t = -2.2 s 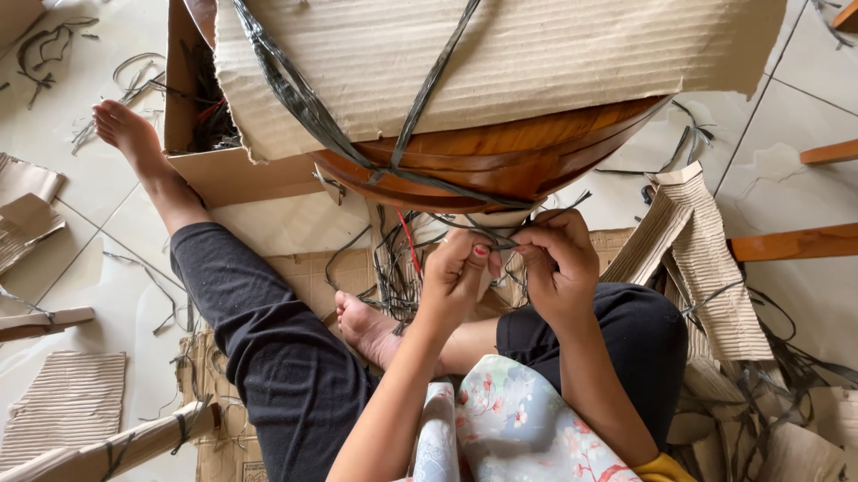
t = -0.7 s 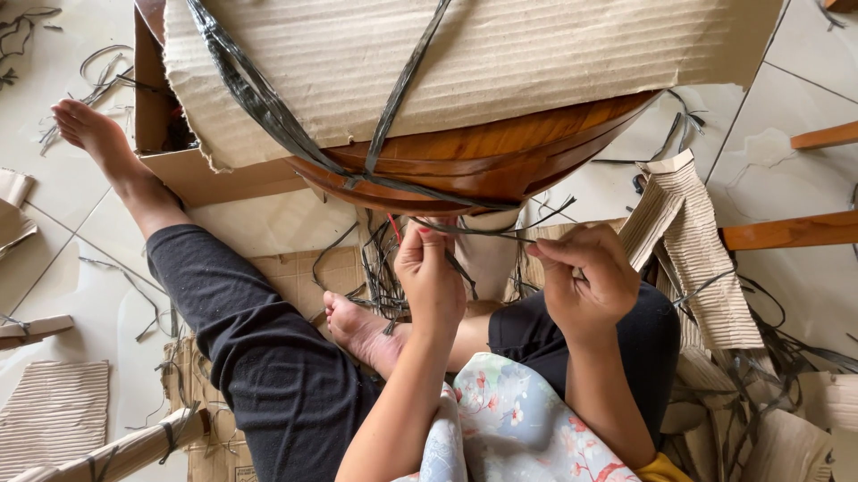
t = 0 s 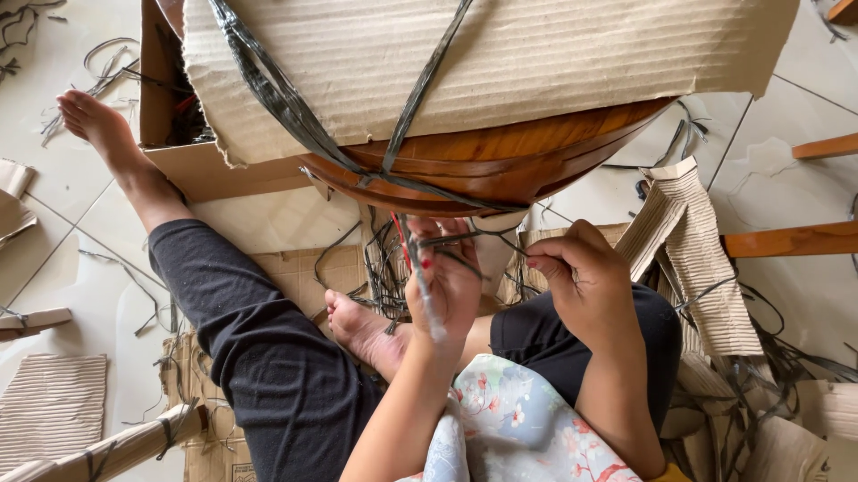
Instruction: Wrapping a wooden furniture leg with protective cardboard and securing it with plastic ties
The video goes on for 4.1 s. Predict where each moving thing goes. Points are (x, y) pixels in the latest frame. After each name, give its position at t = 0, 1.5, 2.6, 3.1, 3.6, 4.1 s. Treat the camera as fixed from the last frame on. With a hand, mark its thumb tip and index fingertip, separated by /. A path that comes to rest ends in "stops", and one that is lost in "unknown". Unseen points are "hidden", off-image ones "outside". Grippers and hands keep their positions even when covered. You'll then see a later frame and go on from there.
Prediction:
thick dark plastic tie: (483, 234) (466, 231) (504, 246) (493, 238) (508, 241) (476, 231)
left hand: (412, 251)/(426, 261) (413, 278)/(406, 272) (483, 236)/(490, 229) (484, 250)/(490, 241) (480, 244)/(468, 255) (480, 243)/(465, 257)
right hand: (531, 252)/(528, 254) (495, 234)/(526, 263) (508, 271)/(519, 287) (509, 285)/(500, 264) (553, 282)/(548, 276) (485, 259)/(489, 251)

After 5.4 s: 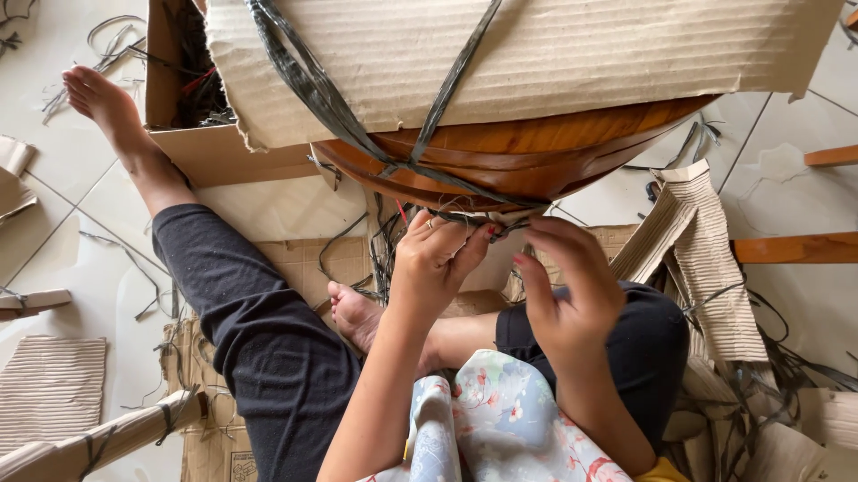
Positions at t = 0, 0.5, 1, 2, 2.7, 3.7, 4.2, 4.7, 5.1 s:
thick dark plastic tie: (496, 226) (494, 231) (501, 244) (497, 244) (496, 236) (506, 233) stops
left hand: (486, 230)/(470, 249) (490, 231)/(471, 253) (495, 293)/(492, 221) (485, 256)/(449, 215) (454, 231)/(439, 275) (356, 297)/(360, 280) (364, 292)/(368, 283) (367, 273)/(369, 257) (437, 311)/(429, 309)
right hand: (520, 246)/(529, 234) (507, 237)/(510, 230) (518, 254)/(511, 246) (499, 255)/(503, 244) (529, 248)/(530, 256) (423, 328)/(430, 323) (380, 270)/(381, 263) (378, 275)/(377, 272) (423, 303)/(412, 305)

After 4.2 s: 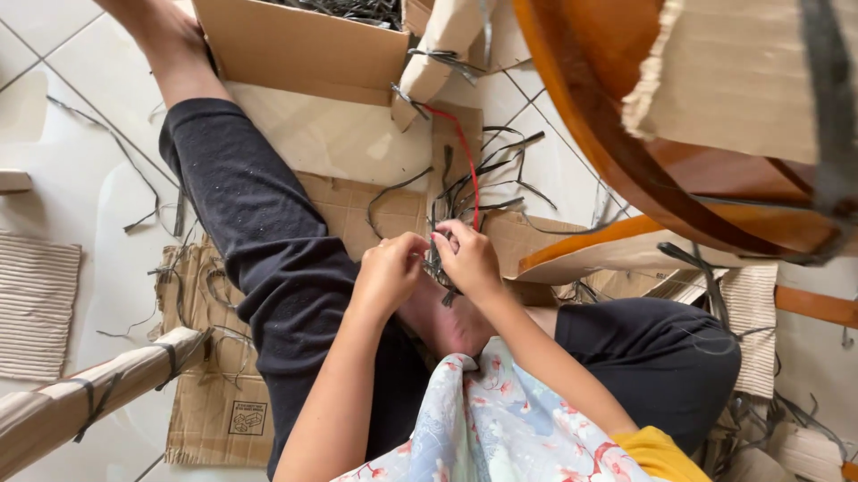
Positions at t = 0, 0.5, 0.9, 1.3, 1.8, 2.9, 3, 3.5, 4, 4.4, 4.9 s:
thin dark plastic tie: (433, 244) (442, 239) (483, 268) (612, 373) (631, 326) (576, 225) (569, 227) (538, 239) (536, 246) (498, 246) (531, 292)
cardboard leg wrap: (610, 258) (610, 258) (610, 258) (610, 258) (610, 258) (610, 258) (610, 258) (610, 258) (604, 257) (601, 250) (589, 244)
left hand: (420, 260)/(426, 250) (440, 245)/(439, 225) (480, 290)/(468, 285) (508, 313)/(491, 303) (511, 335)/(495, 323) (521, 228)/(518, 200) (519, 218)/(521, 198) (500, 242)/(512, 247) (518, 252)/(531, 261) (483, 237)/(501, 241) (534, 296)/(538, 310)
right hand: (436, 237)/(437, 229) (443, 245)/(443, 242) (550, 312)/(534, 310) (655, 376)/(641, 367) (697, 340)/(689, 332) (595, 227)/(590, 230) (589, 232)/(584, 233) (605, 278)/(621, 263) (562, 266)/(600, 265) (545, 236)/(605, 235) (538, 235)/(595, 253)

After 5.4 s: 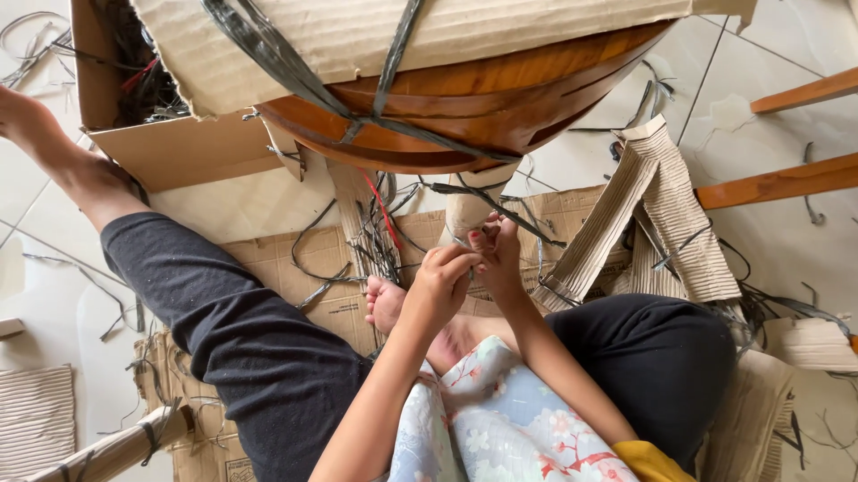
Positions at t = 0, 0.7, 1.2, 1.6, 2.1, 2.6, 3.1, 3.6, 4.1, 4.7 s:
thin dark plastic tie: (464, 246) (463, 242) (464, 246) (478, 242) (480, 244) (483, 248) (482, 244) (475, 245) stops
left hand: (463, 267)/(480, 263) (480, 277)/(484, 271) (485, 290)/(489, 267) (475, 248)/(478, 245) (479, 247)/(478, 245) (479, 253)/(483, 242) (476, 259)/(480, 246) (475, 264)/(471, 249) stops
right hand: (474, 228)/(489, 220) (473, 242)/(475, 247) (470, 248)/(469, 249) (479, 240)/(476, 247) (498, 249)/(499, 249) (483, 265)/(478, 262) (481, 253)/(486, 245) (477, 254)/(475, 247) (474, 251)/(477, 249) (477, 252)/(485, 252)

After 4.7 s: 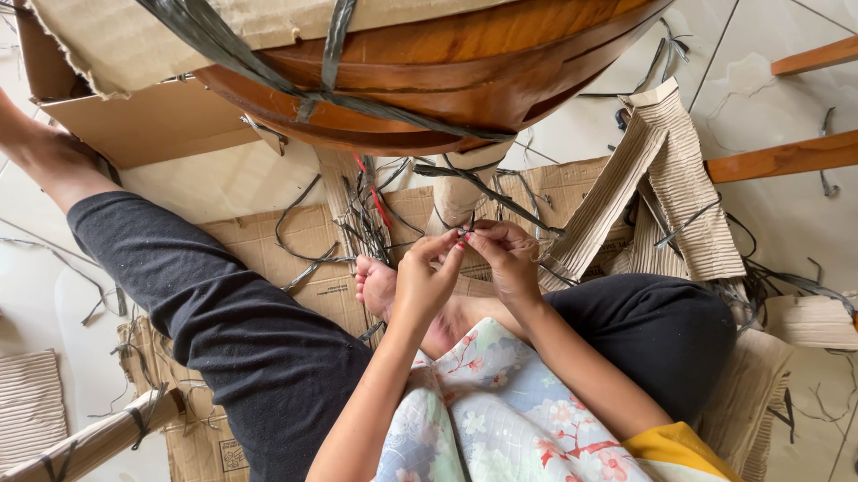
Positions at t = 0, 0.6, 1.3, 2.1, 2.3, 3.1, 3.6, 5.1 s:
thin dark plastic tie: (464, 230) (461, 240) (447, 224) (451, 225) (448, 225) (456, 218) (455, 222) (448, 225)
left hand: (460, 248)/(457, 229) (455, 241)/(459, 240) (416, 226)/(425, 229) (443, 224)/(449, 233) (440, 220)/(450, 234) (433, 216)/(440, 227) (436, 213)/(446, 219) (447, 230)/(446, 223)
right hand: (467, 235)/(476, 235) (463, 248)/(472, 236) (479, 212)/(484, 217) (467, 238)/(456, 232) (458, 249)/(449, 241) (480, 236)/(478, 231) (476, 245)/(468, 244) (457, 232)/(462, 225)

